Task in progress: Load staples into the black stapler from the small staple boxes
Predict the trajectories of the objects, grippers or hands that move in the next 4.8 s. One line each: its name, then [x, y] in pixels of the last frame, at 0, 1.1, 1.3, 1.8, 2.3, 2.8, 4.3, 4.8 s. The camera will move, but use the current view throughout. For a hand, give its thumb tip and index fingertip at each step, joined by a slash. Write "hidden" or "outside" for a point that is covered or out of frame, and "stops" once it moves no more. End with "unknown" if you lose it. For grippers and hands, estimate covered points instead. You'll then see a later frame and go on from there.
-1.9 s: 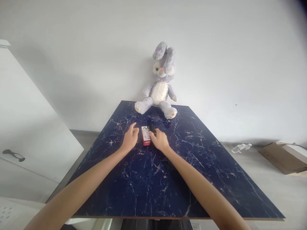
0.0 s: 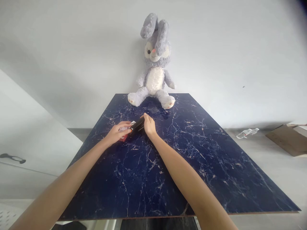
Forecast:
red and white staple box: [124, 132] [123, 130] [123, 130] [122, 129] [123, 133] [124, 131] [125, 131] [123, 125]
left hand: [131, 130]/[133, 126] [131, 130]/[131, 126] [131, 130]/[132, 126] [125, 135]/[127, 122] [121, 127]/[125, 122] [127, 132]/[128, 126] [127, 128]/[129, 124] [125, 126]/[125, 118]
right hand: [146, 113]/[140, 119] [146, 114]/[139, 119] [146, 114]/[139, 119] [149, 121]/[144, 119] [149, 120]/[145, 121] [151, 123]/[146, 122] [148, 121]/[148, 122] [156, 112]/[157, 115]

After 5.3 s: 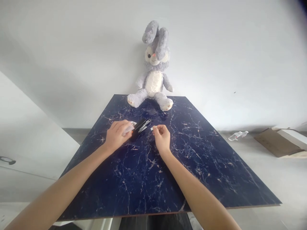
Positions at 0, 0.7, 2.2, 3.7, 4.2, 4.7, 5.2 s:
red and white staple box: [128, 130] [137, 135] [137, 137] [125, 132] [134, 130] [134, 143] [133, 156]
left hand: [130, 129]/[131, 122] [137, 137]/[139, 129] [138, 139]/[142, 130] [127, 138]/[121, 136] [131, 134]/[132, 125] [130, 133]/[131, 130] [135, 164]/[138, 152]
right hand: [155, 124]/[155, 126] [145, 130]/[144, 127] [141, 134]/[140, 132] [147, 133]/[144, 132] [149, 132]/[145, 130] [150, 129]/[148, 127] [151, 130]/[148, 129]

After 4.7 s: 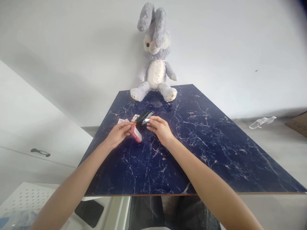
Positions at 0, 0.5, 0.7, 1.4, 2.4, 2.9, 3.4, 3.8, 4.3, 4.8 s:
red and white staple box: [137, 135] [136, 146] [137, 138] [138, 128] [138, 128] [137, 128] [139, 125] [139, 131] [122, 123] [128, 126]
left hand: [132, 126]/[134, 123] [139, 153]/[141, 143] [140, 139]/[136, 136] [131, 131]/[134, 126] [133, 129]/[134, 127] [132, 129]/[133, 125] [135, 131]/[135, 124] [139, 139]/[139, 124] [125, 124]/[125, 117] [127, 126]/[126, 118]
right hand: [150, 120]/[149, 119] [152, 122]/[150, 121] [147, 126]/[144, 125] [141, 128]/[139, 127] [145, 124]/[145, 122] [144, 126]/[143, 126] [147, 121]/[145, 119] [142, 126]/[139, 126] [146, 126]/[146, 118] [142, 116]/[153, 106]

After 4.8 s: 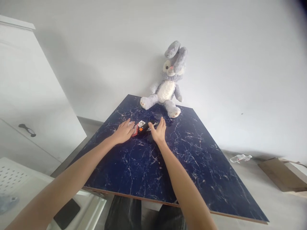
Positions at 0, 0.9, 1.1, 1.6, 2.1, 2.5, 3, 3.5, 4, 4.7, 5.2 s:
black stapler with orange tip: [146, 127] [147, 130] [147, 128] [148, 130] [149, 128] [145, 128] [145, 129] [142, 128] [167, 137] [169, 139] [170, 139]
red and white staple box: [134, 130] [129, 127] [131, 129] hidden hidden hidden hidden hidden hidden [166, 160] [166, 160]
red and white staple box: [129, 126] [129, 126] [129, 126] [129, 126] [129, 126] [129, 126] [129, 131] [129, 136] [142, 148] [175, 148] [175, 148]
white staple box with stapler picture: [141, 124] [141, 124] [141, 124] [143, 123] [136, 122] [137, 121] [135, 122] [138, 124] [148, 139] [182, 165] [182, 165]
left hand: [134, 130]/[134, 123] [129, 131]/[131, 122] [134, 132]/[136, 124] [141, 130]/[145, 126] [137, 129]/[139, 122] [139, 134]/[140, 124] [131, 122]/[131, 119] [137, 127]/[141, 125] [147, 140]/[151, 138] [157, 142]/[159, 133] [160, 150]/[163, 130]
right hand: [150, 125]/[161, 119] [140, 137]/[152, 120] [151, 127]/[156, 118] [148, 133]/[151, 120] [146, 134]/[151, 123] [148, 132]/[150, 124] [145, 134]/[149, 123] [143, 134]/[149, 119] [169, 140]/[170, 138] [172, 141]/[171, 133] [171, 143]/[177, 148]

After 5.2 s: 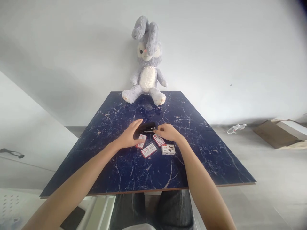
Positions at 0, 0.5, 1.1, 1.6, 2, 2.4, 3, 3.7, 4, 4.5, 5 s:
black stapler with orange tip: [147, 128] [149, 127] [143, 132] stops
red and white staple box: [149, 150] [149, 150] [147, 137] [141, 129] [142, 128] [145, 127] [143, 128] [138, 126] [136, 125] [139, 127] [140, 127]
left hand: [145, 141]/[144, 121] [140, 140]/[145, 122] [139, 131]/[143, 123] [137, 130]/[139, 122] [135, 129]/[140, 126] [140, 130]/[143, 126] [137, 128]/[140, 125] [133, 126]/[133, 124] [129, 125]/[129, 124] [134, 126]/[136, 124] [141, 132]/[138, 123]
right hand: [156, 131]/[163, 135] [151, 135]/[156, 141] [144, 142]/[143, 136] [145, 134]/[145, 124] [147, 129]/[147, 123] [149, 127]/[149, 122] [154, 123]/[151, 122] [159, 126]/[152, 125] [156, 125]/[150, 125] [151, 125]/[148, 125] [153, 123]/[149, 123]

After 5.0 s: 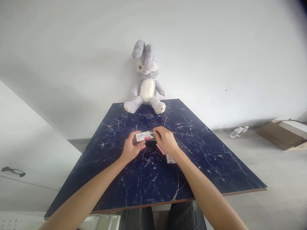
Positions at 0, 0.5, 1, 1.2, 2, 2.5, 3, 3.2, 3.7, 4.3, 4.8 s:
black stapler with orange tip: [151, 143] [151, 143] [151, 143] [151, 143] [151, 143] [151, 143] [151, 143] [151, 143] [151, 143] [151, 137] [151, 136]
red and white staple box: [143, 136] [140, 135] [143, 137] [144, 136] [145, 138] [144, 138] [145, 138] [149, 145] [151, 156] stops
left hand: [144, 142]/[140, 132] [143, 139]/[138, 133] [145, 142]/[142, 134] [145, 142]/[142, 134] [145, 143]/[142, 135] [146, 142]/[143, 134] [146, 143]/[144, 135] [150, 150]/[150, 141] [146, 147]/[149, 143] [139, 135]/[141, 135] [140, 135]/[141, 135]
right hand: [155, 132]/[151, 132] [157, 129]/[154, 131] [154, 130]/[154, 132] [158, 128]/[158, 127] [151, 134]/[148, 135] [151, 133]/[151, 134] [156, 129]/[153, 132] [172, 124]/[170, 123] [166, 126]/[167, 124] [159, 140]/[155, 137] [157, 139]/[157, 138]

